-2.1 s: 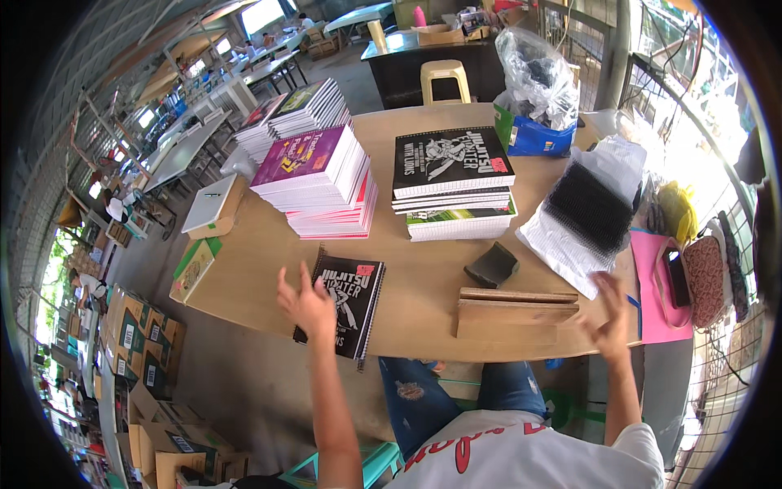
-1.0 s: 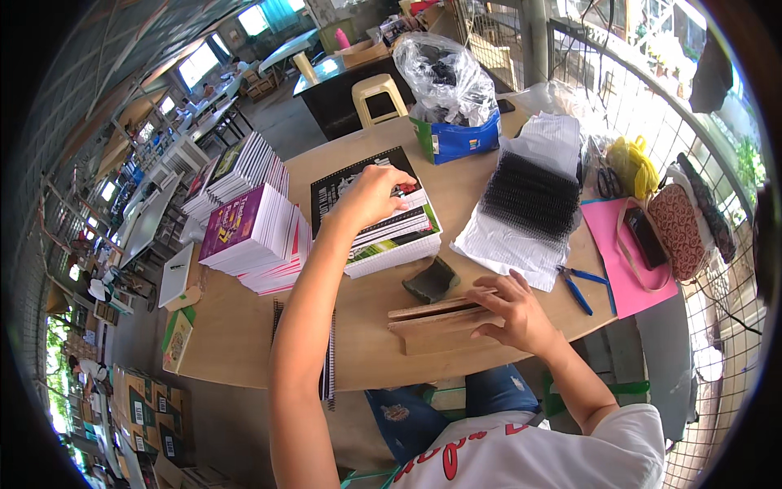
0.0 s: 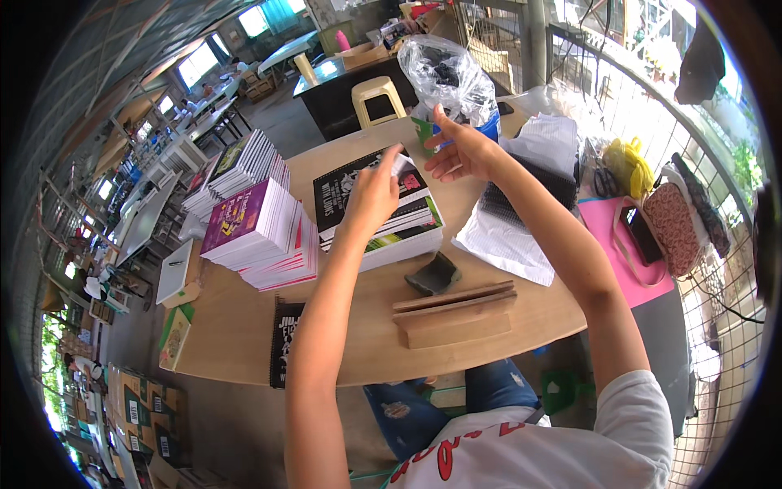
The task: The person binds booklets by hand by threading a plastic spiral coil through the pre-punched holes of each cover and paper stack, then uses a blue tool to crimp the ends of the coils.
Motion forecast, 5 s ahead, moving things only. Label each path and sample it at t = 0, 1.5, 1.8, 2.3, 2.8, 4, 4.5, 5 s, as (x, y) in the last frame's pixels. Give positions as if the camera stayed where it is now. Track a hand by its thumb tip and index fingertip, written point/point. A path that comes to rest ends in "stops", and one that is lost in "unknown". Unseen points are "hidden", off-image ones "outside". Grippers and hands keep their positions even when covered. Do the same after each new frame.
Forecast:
black Jiujitsu Fighter booklet: (364, 185) (429, 310) (431, 310) (433, 315) stops
black spiral coil: hidden hidden hidden (547, 292) (549, 295) (527, 303) (532, 302) (520, 302)
dark green rubber pad: (433, 275) (433, 275) (433, 275) (433, 275) (433, 275) (433, 275) (497, 271) (496, 294)
left hand: (394, 181)/(398, 149) (466, 307)/(471, 292) (474, 304)/(479, 292) (488, 309)/(490, 303) (489, 306)/(489, 302) (509, 319)/(503, 308) (483, 315)/(472, 310) (482, 316)/(466, 306)
right hand: (434, 102)/(427, 149) (506, 245)/(507, 239) (519, 213)/(518, 207) (519, 297)/(504, 283) (512, 307)/(505, 296) (447, 261)/(471, 251) (500, 269)/(485, 268) (510, 286)/(498, 287)

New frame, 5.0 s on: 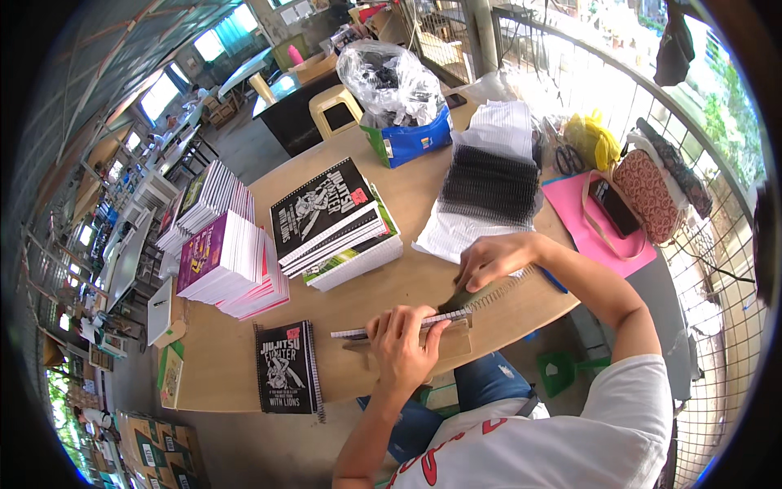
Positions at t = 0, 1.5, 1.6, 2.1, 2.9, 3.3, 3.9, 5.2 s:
black Jiujitsu Fighter booklet: (402, 325) (404, 327) (411, 324) (427, 315) (430, 310) (431, 315) stops
black spiral coil: (489, 298) (490, 300) (493, 300) (479, 298) (475, 294) (471, 302) (461, 297) (457, 307)
dark green rubber pad: (462, 295) (442, 296) (434, 289) (451, 279) (432, 288) (433, 286) (411, 293) (410, 300)
left hand: (448, 320)/(429, 313) (448, 321)/(405, 295) (422, 324)/(376, 308) (424, 318)/(384, 318) (427, 319)/(385, 315) (427, 319)/(378, 308) (407, 318)/(377, 316) (385, 328)/(370, 324)
right hand: (474, 284)/(465, 285) (453, 267)/(438, 291) (450, 288)/(444, 284) (456, 258)/(444, 277) (443, 293)/(440, 282) (437, 272)/(433, 283) (423, 287)/(422, 290) (413, 280)/(415, 292)

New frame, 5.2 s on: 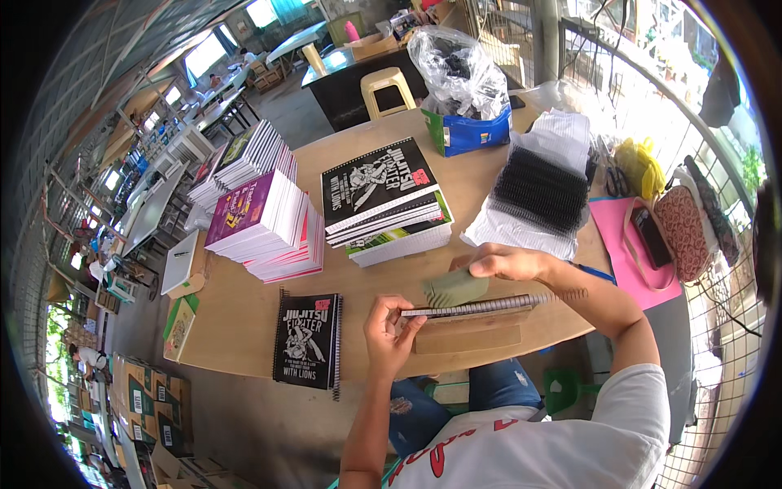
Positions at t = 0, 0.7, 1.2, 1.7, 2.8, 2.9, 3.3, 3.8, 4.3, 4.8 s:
black spiral coil: (499, 303) (494, 298) (484, 300) (484, 299) (485, 297) (481, 302) (475, 299) (480, 304) (486, 307) (462, 310)
dark green rubber pad: (455, 289) (443, 291) (435, 292) (430, 286) stops
blue-handled pliers: (591, 271) (591, 271) (591, 271) (591, 271) (604, 261) (608, 243) (423, 302) (402, 322) (406, 309) (430, 253)
left hand: (422, 313)/(409, 306) (422, 314)/(404, 306) (425, 314)/(392, 298) (424, 311)/(387, 295) (417, 306)/(407, 300) (416, 309)/(408, 303) (417, 308)/(408, 296) (414, 307)/(402, 292) (411, 309)/(403, 294) (423, 309)/(416, 307)
right hand: (464, 269)/(459, 282) (455, 286)/(455, 293) (446, 282)/(446, 288) (439, 282)/(443, 283) (595, 267)/(604, 248) (597, 251)/(604, 228) (434, 319)/(431, 286) (418, 328)/(407, 298) (416, 323)/(413, 289) (442, 287)/(427, 277)

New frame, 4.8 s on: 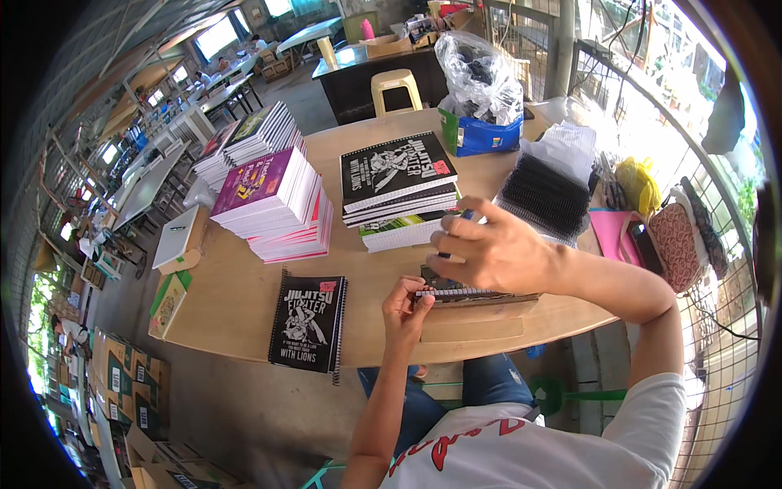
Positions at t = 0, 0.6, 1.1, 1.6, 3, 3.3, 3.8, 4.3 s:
black Jiujitsu Fighter booklet: (479, 296) (479, 292) (276, 316) (307, 321) (313, 319) stops
black spiral coil: (481, 290) (484, 285) (307, 320) (334, 325) (351, 321) stops
blue-handled pliers: (457, 232) (489, 248) (563, 268) stops
slotted wooden book stand: (474, 322) (474, 322) (474, 322) (474, 322) (463, 300) stops
left hand: (433, 295)/(426, 292) (436, 288)/(426, 286) (293, 241)/(291, 243) (337, 275)/(335, 270) (416, 170)/(413, 143) (421, 188)/(429, 168) (422, 183)/(443, 173) (422, 182)/(440, 172)
right hand: (462, 268)/(449, 256) (492, 267)/(486, 232) (564, 283)/(567, 252) (516, 319)/(519, 280) (505, 306)/(503, 270) (489, 302)/(482, 268) (498, 303)/(494, 268) (506, 302)/(500, 265)

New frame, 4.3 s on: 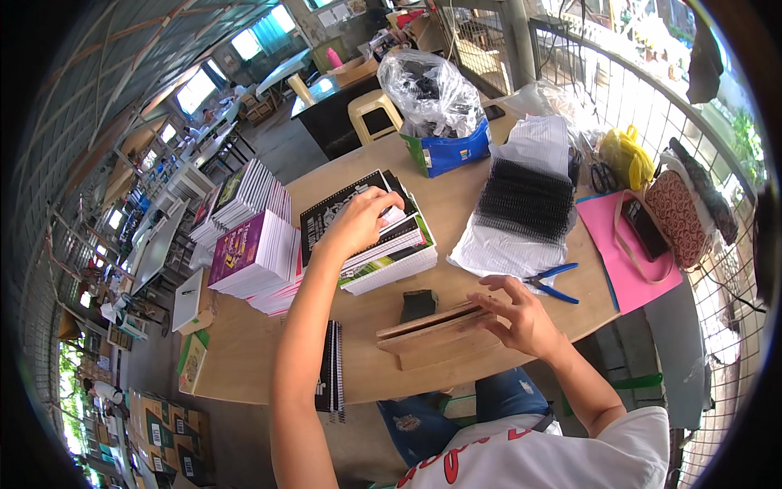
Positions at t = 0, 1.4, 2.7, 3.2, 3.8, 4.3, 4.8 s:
black Jiujitsu Fighter booklet: (349, 214) (345, 316) (424, 324) (426, 326) (429, 339) (428, 334) (426, 326)
black spiral coil: hidden hidden (520, 214) (533, 276) (532, 319) (531, 309) (528, 304)
left hand: (385, 222)/(400, 208) (334, 341)/(312, 322) (467, 316)/(468, 301) (477, 315)/(475, 310) (470, 337)/(483, 331) (474, 330)/(483, 321) (478, 318)/(475, 311)
right hand: (487, 328)/(470, 295) (395, 305)/(382, 290) (503, 224)/(505, 219) (510, 284)/(496, 276) (510, 329)/(494, 328) (510, 326)/(497, 319) (507, 317)/(496, 307)

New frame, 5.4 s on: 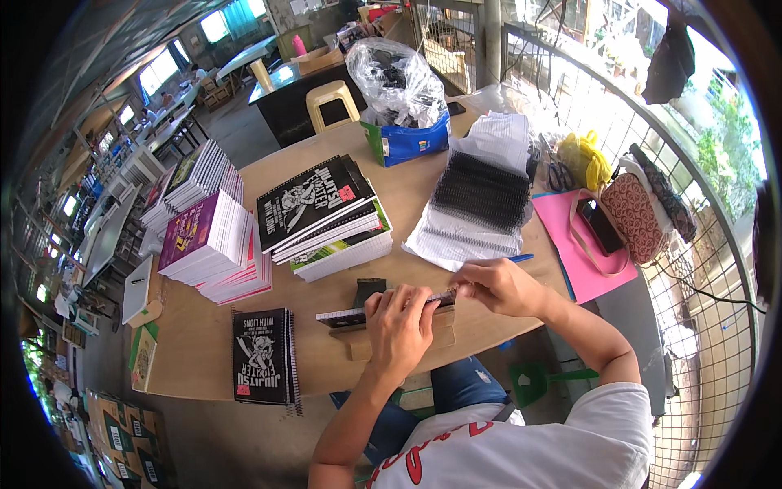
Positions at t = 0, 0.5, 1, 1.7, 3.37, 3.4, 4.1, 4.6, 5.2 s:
black Jiujitsu Fighter booklet: (386, 311) (386, 315) (384, 320) (384, 315) (416, 310) (416, 308) (420, 308) (417, 305) (437, 295)
black spiral coil: (495, 285) (496, 286) (488, 297) (473, 291) (474, 296) (474, 296) (471, 296) (449, 299) (454, 294)
dark green rubber pad: (370, 292) (370, 292) (370, 292) (461, 264) (435, 269) (445, 270) (467, 261) (446, 276) (499, 203)
left hand: (434, 300)/(428, 295) (433, 304)/(431, 302) (452, 312)/(443, 302) (442, 309)/(428, 307) (419, 315)/(373, 307) (419, 315)/(373, 307) (418, 316)/(377, 308) (411, 304)/(382, 300) (410, 291)/(391, 290)
right hand: (458, 305)/(457, 286) (449, 306)/(451, 292) (414, 279)/(405, 260) (460, 260)/(447, 263) (431, 272)/(437, 263) (430, 275)/(437, 269) (443, 263)/(434, 278) (466, 259)/(444, 276) (479, 217)/(476, 210)

